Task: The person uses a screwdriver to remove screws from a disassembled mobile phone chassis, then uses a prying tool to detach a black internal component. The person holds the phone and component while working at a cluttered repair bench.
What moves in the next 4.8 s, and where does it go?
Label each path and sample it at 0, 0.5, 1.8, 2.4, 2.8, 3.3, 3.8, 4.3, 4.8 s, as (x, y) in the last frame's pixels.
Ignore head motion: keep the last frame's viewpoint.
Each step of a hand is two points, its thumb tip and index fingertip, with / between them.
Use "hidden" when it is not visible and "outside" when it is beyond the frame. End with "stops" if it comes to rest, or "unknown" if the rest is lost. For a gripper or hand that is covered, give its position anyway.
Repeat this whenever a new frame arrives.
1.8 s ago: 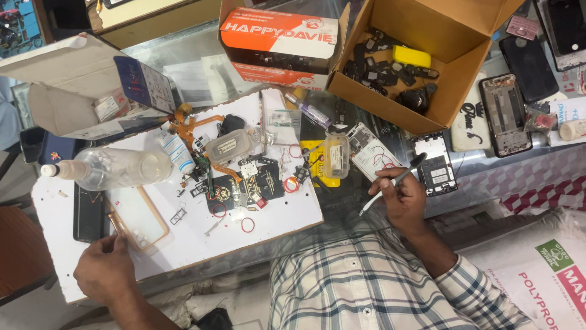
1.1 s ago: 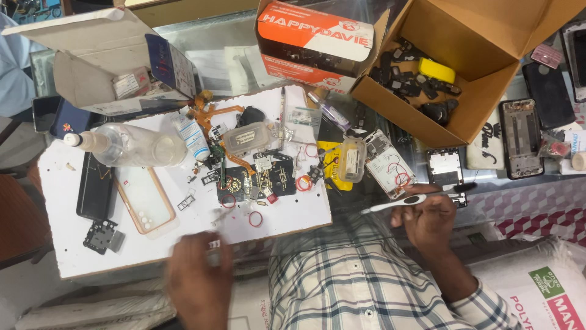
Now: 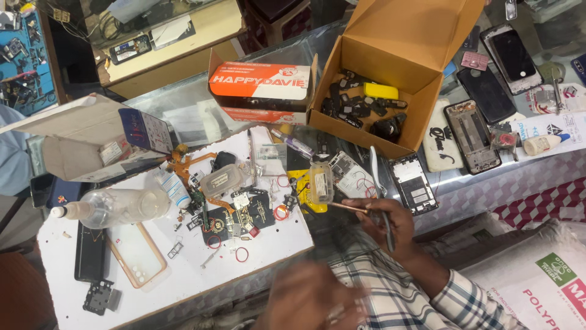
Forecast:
black and white toothbrush: (382, 200) (371, 198) (382, 206) (378, 217) (406, 217) (417, 212) (428, 206) (426, 202) (424, 196)
copper-coloured precision screwdriver: (351, 208) (344, 203) (354, 203) (359, 231) (401, 237) (410, 226) (415, 216) (410, 211) (409, 202)
white phone chassis: (355, 179) (355, 179) (355, 179) (355, 179) (355, 179) (355, 179) (354, 191) stops
left hand: (364, 303)/(356, 285) (358, 327)/(354, 315) (318, 281)/(319, 290) (344, 233)/(340, 224) (358, 243)/(350, 222) (350, 227)/(352, 208) (357, 199)/(358, 179) (359, 199)/(355, 182) (371, 201)/(363, 193)
right hand: (362, 216)/(367, 206) (350, 211)/(360, 204) (362, 217)/(371, 214) (365, 238)/(367, 229) (423, 241)/(403, 236) (422, 230)/(410, 224) (435, 217)/(420, 216) (429, 208)/(416, 208) (429, 198)/(414, 201)

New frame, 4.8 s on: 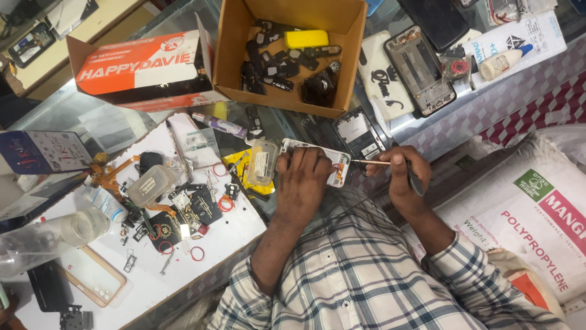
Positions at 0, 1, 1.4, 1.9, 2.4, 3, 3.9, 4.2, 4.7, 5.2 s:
black and white toothbrush: (396, 149) (385, 184) (341, 205) (251, 213) (191, 208) (196, 196) stops
copper-coloured precision screwdriver: (377, 162) (360, 201) (337, 231) (343, 211) (374, 156) (386, 151) (361, 158) (358, 158) (327, 170) (330, 172)
small clear plastic box: (262, 163) (262, 163) (262, 163) (262, 163) (262, 163) (262, 163) (145, 266) (142, 292) (137, 296) (137, 296)
bunch of red rubber bands: (333, 167) (221, 206) (221, 212) stops
left hand: (335, 171)/(325, 164) (217, 204)/(206, 202) (300, 218)/(296, 199) (251, 218)/(244, 207) (190, 226)/(180, 220) (227, 214)/(204, 204) (159, 273)/(122, 275) (157, 300)/(123, 301) (190, 265)/(170, 263) (289, 207)/(266, 183)
right hand: (397, 156)/(385, 159) (381, 202)/(373, 198) (336, 210)/(340, 221) (333, 193)/(313, 156) (380, 143)/(366, 133) (374, 156)/(376, 144) (349, 156)/(350, 155) (346, 156)/(347, 154) (313, 195)/(312, 162) (315, 190)/(312, 158)

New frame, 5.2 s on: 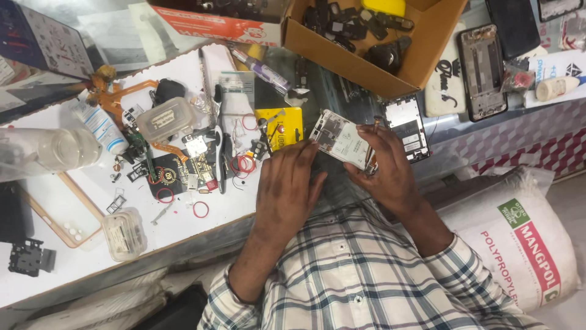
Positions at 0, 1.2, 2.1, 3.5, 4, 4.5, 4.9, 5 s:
copper-coloured precision screwdriver: (372, 149) (350, 148) (388, 132) (389, 134) (387, 135) (395, 132) (433, 149) (471, 151)
white phone chassis: (346, 141) (319, 140) (315, 146) (321, 138) (322, 140) (331, 147) (327, 132) (322, 133)
left hand: (324, 175)/(313, 143) (314, 146)/(329, 123) (283, 145)/(330, 128) (292, 142)/(333, 117) (290, 140)/(333, 121) (329, 146)/(338, 134) (327, 137)/(323, 133) (323, 133)/(317, 123)
right hand: (346, 164)/(361, 129) (353, 164)/(345, 135) (379, 128)/(385, 121) (378, 129)/(376, 124) (377, 130)/(374, 125) (383, 129)/(374, 124) (418, 141)/(418, 132) (448, 142)/(458, 132)

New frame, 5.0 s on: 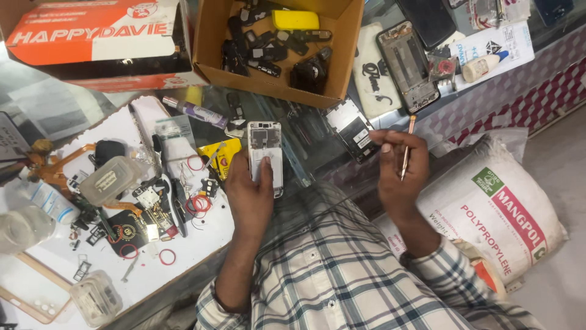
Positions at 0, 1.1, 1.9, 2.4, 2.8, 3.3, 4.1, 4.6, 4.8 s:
copper-coloured precision screwdriver: (407, 148) (382, 138) (355, 144) (336, 154) (326, 169) (337, 159) (336, 166) (335, 170) (333, 171)
white phone chassis: (266, 158) (267, 145) stops
black phone chassis: (353, 130) (353, 135) (268, 183) (260, 180) (267, 182) (281, 178) (286, 178) stops
left hand: (265, 159)/(258, 150) (280, 155)/(249, 138) (242, 194)/(241, 174) (237, 197)/(235, 186) (256, 197)/(234, 184) (280, 204)/(242, 170) (285, 204)/(255, 169) stops
right hand: (384, 144)/(390, 133) (354, 159)/(370, 125) (357, 163)/(344, 129) (333, 159)/(358, 116) (322, 170)/(329, 144) (332, 161)/(345, 135) (330, 167)/(343, 155) (327, 170)/(341, 161) (326, 170)/(337, 162)

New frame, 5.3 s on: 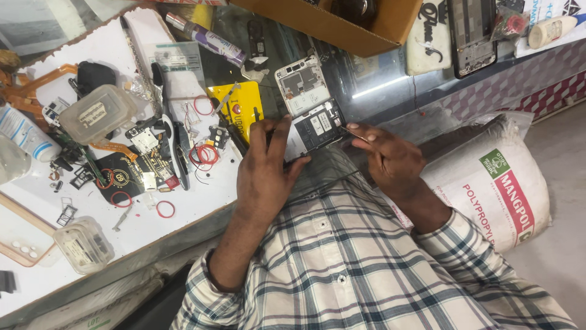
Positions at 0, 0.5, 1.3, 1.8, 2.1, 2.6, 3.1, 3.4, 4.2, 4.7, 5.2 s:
copper-coloured precision screwdriver: (362, 138) (355, 139) (358, 126) (354, 136) (352, 136) (358, 136) (357, 136) (358, 135) (360, 131) (360, 133) (351, 130)
left hand: (308, 162)/(286, 117) (310, 160)/(287, 116) (308, 160)/(291, 113) (309, 161)/(292, 115) (311, 161)/(293, 113) (309, 160)/(291, 113) (309, 161)/(291, 113) (309, 160)/(291, 113) (307, 161)/(297, 112) stops
right hand: (363, 136)/(358, 125) (356, 146)/(358, 140) (353, 127)/(364, 122) (355, 143)/(362, 140) (351, 147)/(358, 142) (359, 144)/(367, 139) (358, 141)/(361, 137) (359, 141)/(365, 138) (357, 133)/(363, 129) (353, 137)/(355, 128) (350, 132)/(354, 128)

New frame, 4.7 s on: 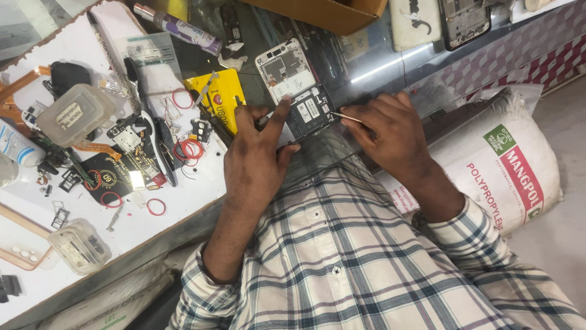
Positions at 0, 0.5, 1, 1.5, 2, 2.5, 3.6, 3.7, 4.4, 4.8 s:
copper-coloured precision screwdriver: (351, 118) (342, 116) (343, 116) (339, 118) (339, 118) (345, 119) (343, 120) (343, 123) (359, 118) (352, 126)
left hand: (299, 152)/(285, 99) (299, 151)/(286, 98) (299, 152)/(286, 102) (299, 151)/(285, 100) (299, 151)/(285, 101) (300, 156)/(287, 107) (289, 146)/(278, 97) stops

